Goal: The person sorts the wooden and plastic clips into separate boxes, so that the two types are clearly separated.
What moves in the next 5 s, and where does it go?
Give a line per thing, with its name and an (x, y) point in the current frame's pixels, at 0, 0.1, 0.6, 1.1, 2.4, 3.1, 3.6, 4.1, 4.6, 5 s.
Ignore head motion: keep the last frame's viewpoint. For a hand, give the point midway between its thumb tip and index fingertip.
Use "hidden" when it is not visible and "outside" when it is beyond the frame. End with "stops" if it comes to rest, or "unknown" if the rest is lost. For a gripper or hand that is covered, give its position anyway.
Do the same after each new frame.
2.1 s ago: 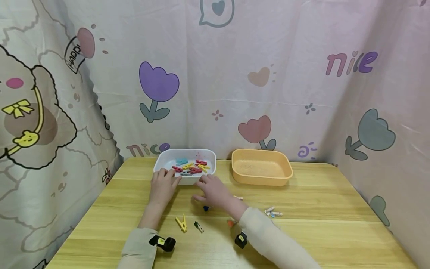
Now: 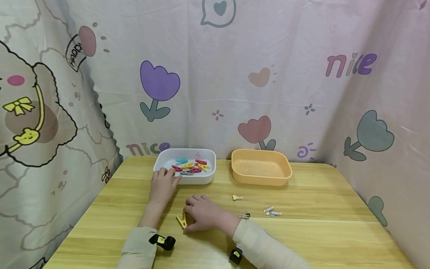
yellow plastic clothespin: (182, 221) (183, 221) (187, 213) (194, 201) (205, 165) (208, 157) (209, 157) (208, 169) stops
right hand: (179, 225) (179, 224) (184, 215) (191, 202) (202, 165) (205, 159) (205, 159) (204, 156) (209, 157) (217, 159)

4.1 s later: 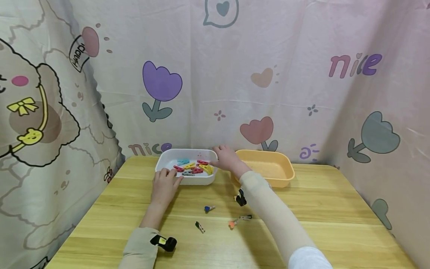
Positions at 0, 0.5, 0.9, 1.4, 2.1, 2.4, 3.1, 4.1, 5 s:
left hand: (174, 177) (174, 177) (174, 177) (174, 177) (174, 177) (174, 177) (174, 177) (174, 170) (185, 194)
right hand: (206, 157) (210, 158) (219, 159) (232, 163) (255, 170) (267, 174) (279, 180) stops

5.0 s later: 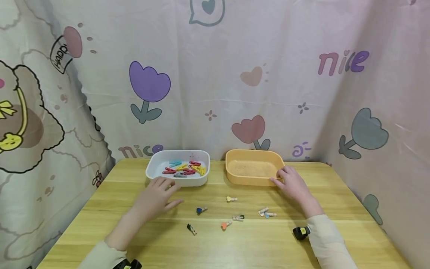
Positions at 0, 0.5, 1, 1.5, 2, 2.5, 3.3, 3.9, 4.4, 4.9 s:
left hand: (176, 197) (181, 219) (185, 229) (189, 233) (188, 233) (190, 231) (198, 222) (210, 205) (216, 184) (220, 168)

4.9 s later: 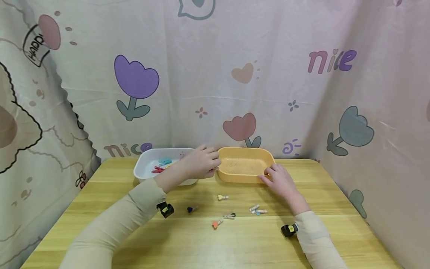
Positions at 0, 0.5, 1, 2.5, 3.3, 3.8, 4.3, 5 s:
wooden clip with dark green decoration: hidden (219, 164) (221, 158) hidden (228, 162) stops
left hand: (211, 167) (214, 164) (218, 159) (226, 149) (220, 155) (216, 159) (207, 164) (200, 185)

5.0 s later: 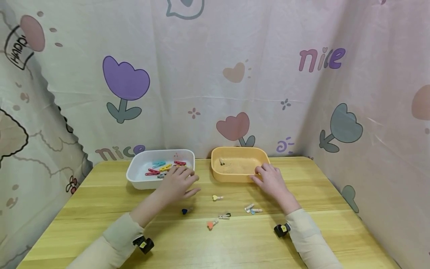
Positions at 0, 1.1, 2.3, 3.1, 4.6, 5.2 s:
wooden clip with blue heart: (186, 211) (187, 211) (192, 202) (205, 181) (219, 144) (222, 146)
left hand: (194, 186) (181, 213) (188, 206) (201, 185) (214, 148) (218, 149)

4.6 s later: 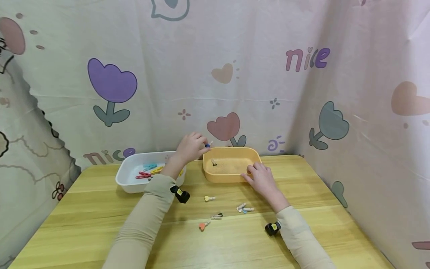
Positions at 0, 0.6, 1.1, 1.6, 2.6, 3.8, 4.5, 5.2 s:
wooden clip with blue heart: (209, 145) (213, 146) (213, 151) (213, 164) stops
left hand: (204, 149) (209, 150) (209, 154) (211, 151) (213, 156) (205, 184) (204, 202) (202, 202)

